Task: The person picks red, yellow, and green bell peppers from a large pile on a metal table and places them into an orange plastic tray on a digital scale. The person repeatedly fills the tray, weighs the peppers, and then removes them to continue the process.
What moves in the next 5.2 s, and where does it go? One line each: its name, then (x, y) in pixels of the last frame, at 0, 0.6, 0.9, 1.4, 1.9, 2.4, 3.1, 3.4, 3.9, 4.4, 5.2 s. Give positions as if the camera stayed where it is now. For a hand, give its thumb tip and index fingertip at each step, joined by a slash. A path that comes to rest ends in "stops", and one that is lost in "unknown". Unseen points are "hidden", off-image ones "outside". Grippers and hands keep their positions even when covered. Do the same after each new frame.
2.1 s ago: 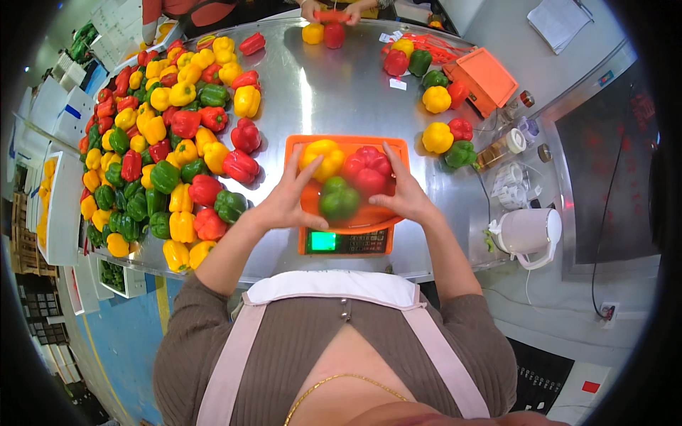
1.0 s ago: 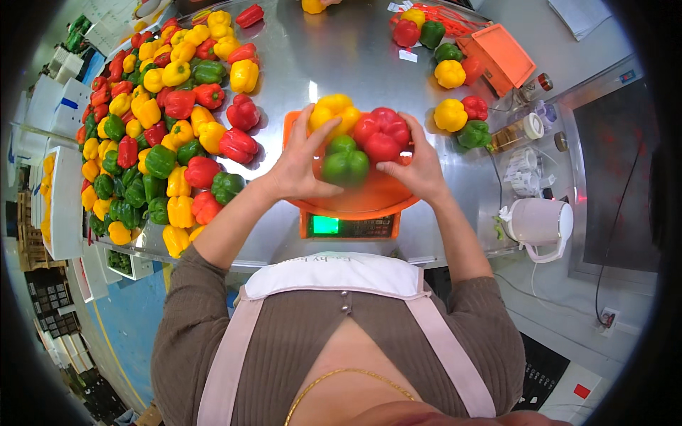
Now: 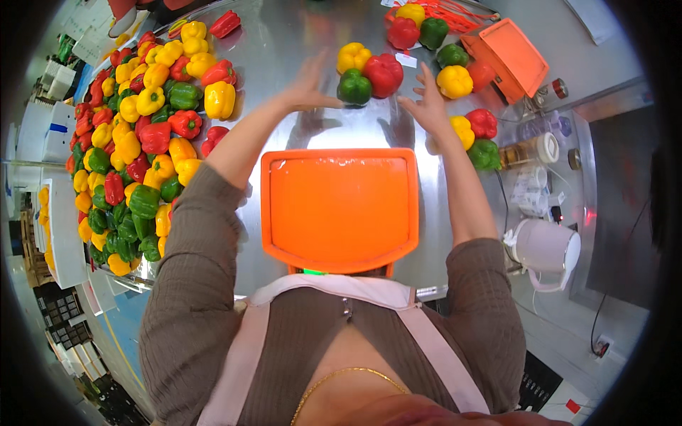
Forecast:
yellow bell pepper: (220, 99) (220, 99) (220, 99) (220, 99) (220, 99) (220, 99) (273, 89) (277, 102) (357, 214) (355, 211) (364, 211)
red bell pepper: (155, 137) (155, 137) (155, 137) (155, 137) (155, 137) (155, 137) (155, 137) (155, 137) (155, 137) (171, 124) (332, 184)
left hand: (338, 104)/(325, 50) (240, 239)/(236, 224) (245, 266)/(237, 252) (182, 236)/(178, 230) (150, 208)/(132, 195) (142, 201)/(130, 191) (137, 197)/(129, 187) (137, 196)/(130, 186) (149, 159)/(129, 146) (178, 125)/(162, 107) (303, 202)/(295, 148)
right hand: (399, 97)/(421, 64) (439, 238)/(443, 223) (426, 243)/(429, 228) (290, 285)/(286, 273) (231, 242)/(224, 204) (225, 246)/(219, 212) (269, 98)/(279, 67) (287, 113)/(303, 64) (360, 204)/(369, 169) (352, 202)/(367, 169) (364, 182)/(374, 167)

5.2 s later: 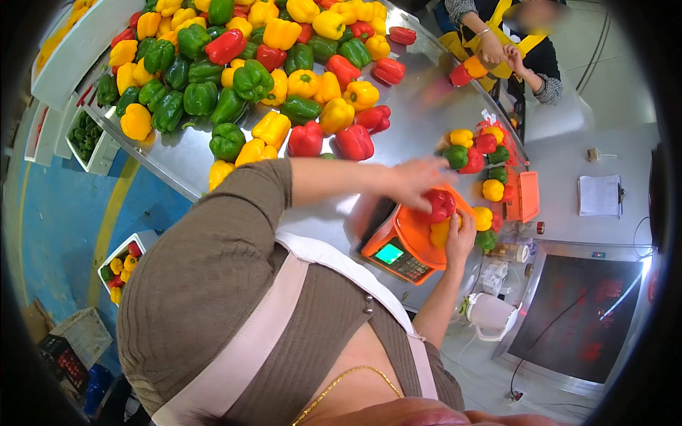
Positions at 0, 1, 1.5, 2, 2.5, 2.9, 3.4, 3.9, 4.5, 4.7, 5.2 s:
yellow bell pepper: (442, 231) (447, 225) (450, 228) (466, 242) stops
red bell pepper: (438, 204) (416, 213) (416, 213) (417, 203) (481, 234) (465, 239) (466, 237) (466, 237) (443, 259) (434, 236) (438, 229)
green bell pepper: (355, 52) (401, 67) (423, 207) (383, 207) (412, 197) (428, 205) (428, 205) (428, 205) (430, 208) (432, 205) (432, 195)
left hand: (425, 204)/(453, 174) (411, 67)/(405, 58) (431, 205)/(434, 189) (393, 205)/(394, 191) (426, 197)/(423, 184) (435, 178)/(434, 161) (356, 194)/(355, 192) (352, 203)/(358, 184) (409, 222)/(431, 185) (411, 223)/(435, 183) (408, 209)/(423, 167)
right hand: (454, 215)/(458, 210) (447, 217)/(452, 216) (447, 209)/(450, 207) (407, 216)/(427, 198) (474, 238)/(494, 232) (473, 245)/(493, 241) (459, 282)/(466, 280) (466, 250)/(487, 248) (432, 262)/(457, 255) (420, 236)/(451, 232) (450, 251)/(465, 245)

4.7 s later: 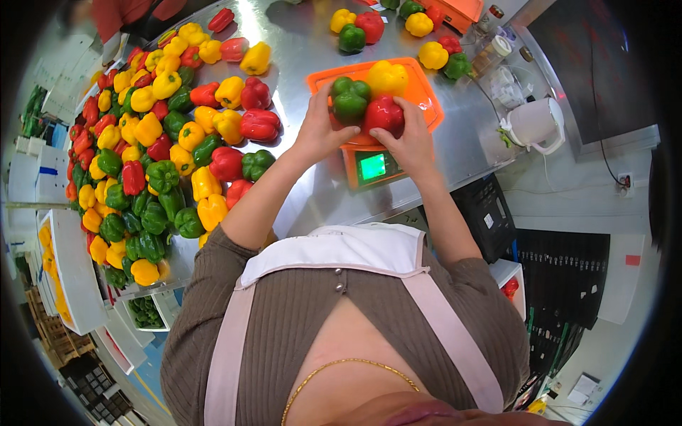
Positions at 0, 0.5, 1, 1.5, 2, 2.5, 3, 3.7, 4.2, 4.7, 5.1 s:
yellow bell pepper: (388, 80) (388, 80) (388, 80) (388, 80) (388, 80) (399, 64) (387, 63) outside (379, 1) stops
red bell pepper: (385, 117) (381, 109) (381, 109) (381, 109) (381, 109) (381, 109) (378, 108) (332, 12) (369, 13) (366, 6) (366, 6)
green bell pepper: (350, 99) (343, 92) (340, 93) (340, 93) (340, 93) (347, 92) (341, 90) (303, 2) (351, 2) outside outside
yellow bell pepper: (256, 59) (256, 59) (256, 59) (314, 34) (169, 120) hidden hidden hidden hidden hidden hidden
left hand: (356, 129)/(335, 81) (344, 121)/(317, 81) (306, 67)/(289, 52) (316, 60)/(298, 41) (188, 115)/(150, 111) (373, 139)/(328, 74) (376, 134)/(346, 76) (333, 27)/outside (365, 19)/outside (332, 20)/outside (260, 58)/(250, 47)
right hand: (374, 130)/(398, 98) (421, 111)/(431, 93) (445, 126)/(446, 123) (436, 135)/(439, 129) (445, 120)/(446, 116) (396, 108)/(386, 54) (397, 132)/(378, 71) (347, 25)/outside (379, 22)/outside (399, 20)/outside (440, 119)/(441, 113)

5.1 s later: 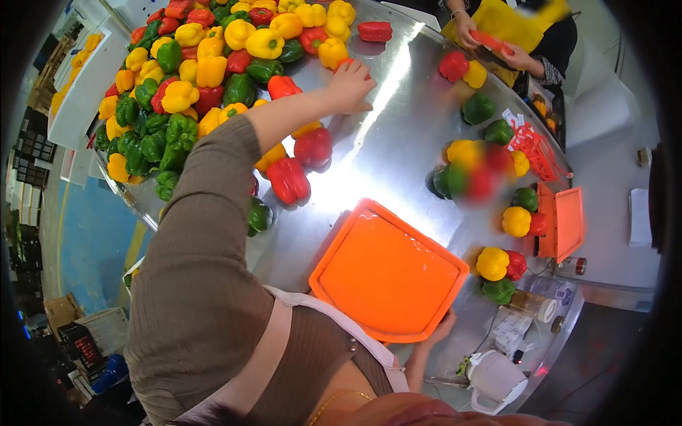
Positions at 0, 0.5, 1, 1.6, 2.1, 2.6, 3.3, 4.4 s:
red bell pepper: (350, 70) (328, 90) (291, 91) (411, 291) (406, 291) (407, 293) stops
yellow bell pepper: (332, 52) (332, 52) (332, 52) (332, 52) (460, 103) (444, 106) (389, 253) (375, 264)
left hand: (367, 107)/(371, 86) (344, 96)/(335, 75) (301, 89)/(300, 68) (356, 232)/(395, 187) (450, 128)/(466, 95) (446, 119)/(443, 86) (404, 247)/(396, 214) (156, 159)/(140, 144)
right hand: (438, 308)/(444, 304) (435, 306)/(439, 305) (486, 315)/(485, 310) (392, 287)/(448, 264) (373, 296)/(421, 289) (367, 303)/(416, 296) (392, 292)/(440, 277) (298, 276)/(301, 271)

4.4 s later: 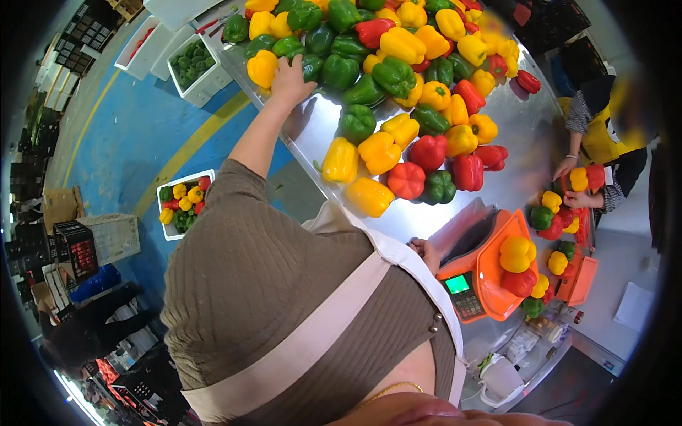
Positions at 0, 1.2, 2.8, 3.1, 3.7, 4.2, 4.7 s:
dark green bell pepper: (343, 14) (350, 7) (498, 278) (498, 278) (499, 286) stops
left hand: (313, 82)/(299, 57) (357, 3)/outside (425, 198)/(445, 182) (424, 197)/(442, 185) (417, 141)/(423, 126) (326, 44)/(314, 30) (384, 58)/(385, 23)
right hand: (411, 246)/(413, 243) (410, 247)/(412, 246) (487, 336)/(501, 348) (486, 329)/(502, 339) (494, 289)/(524, 284) (493, 291)/(521, 289) (493, 292)/(521, 291)

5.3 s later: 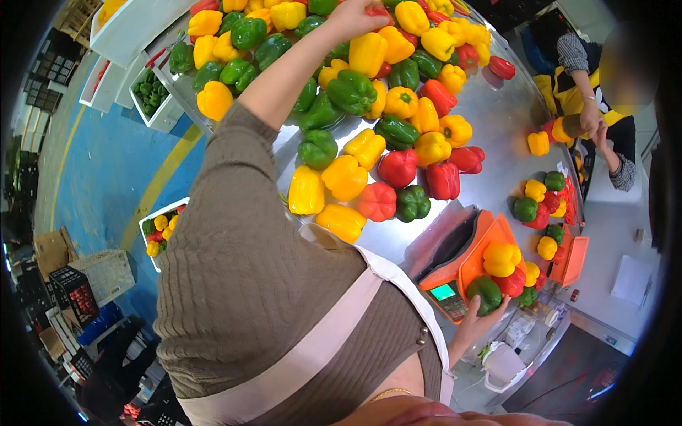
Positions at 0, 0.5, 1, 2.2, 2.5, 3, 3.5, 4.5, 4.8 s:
large green bell pepper: (351, 92) (356, 76) (419, 177) (482, 278) (482, 278) (479, 276) (480, 287) (522, 174) (517, 165)
red bell pepper: (510, 281) (510, 281) (510, 281) (510, 281) (510, 281) (511, 281) (513, 285) (539, 160) (534, 155)
yellow bell pepper: (501, 259) (501, 259) (501, 259) (501, 259) (501, 259) (502, 255) (509, 264) (519, 149) (518, 140)
dark green bell pepper: (484, 295) (489, 292) hidden (366, 114) stops
left hand: (390, 29)/(381, 6) (343, 51)/(367, 61) (403, 143)/(441, 161) (402, 276)/(404, 270) (395, 276)/(404, 259) (461, 286)/(511, 251) (461, 294)/(508, 270) (509, 186)/(522, 143) (508, 178)/(521, 139)
right hand: (479, 299)/(507, 296) (483, 296)/(512, 293) (413, 226)/(471, 180) (465, 334)/(480, 338) (464, 330)/(480, 333) (505, 279)/(525, 273) (503, 283)/(515, 273) (533, 152)/(532, 146) (531, 146)/(530, 148)

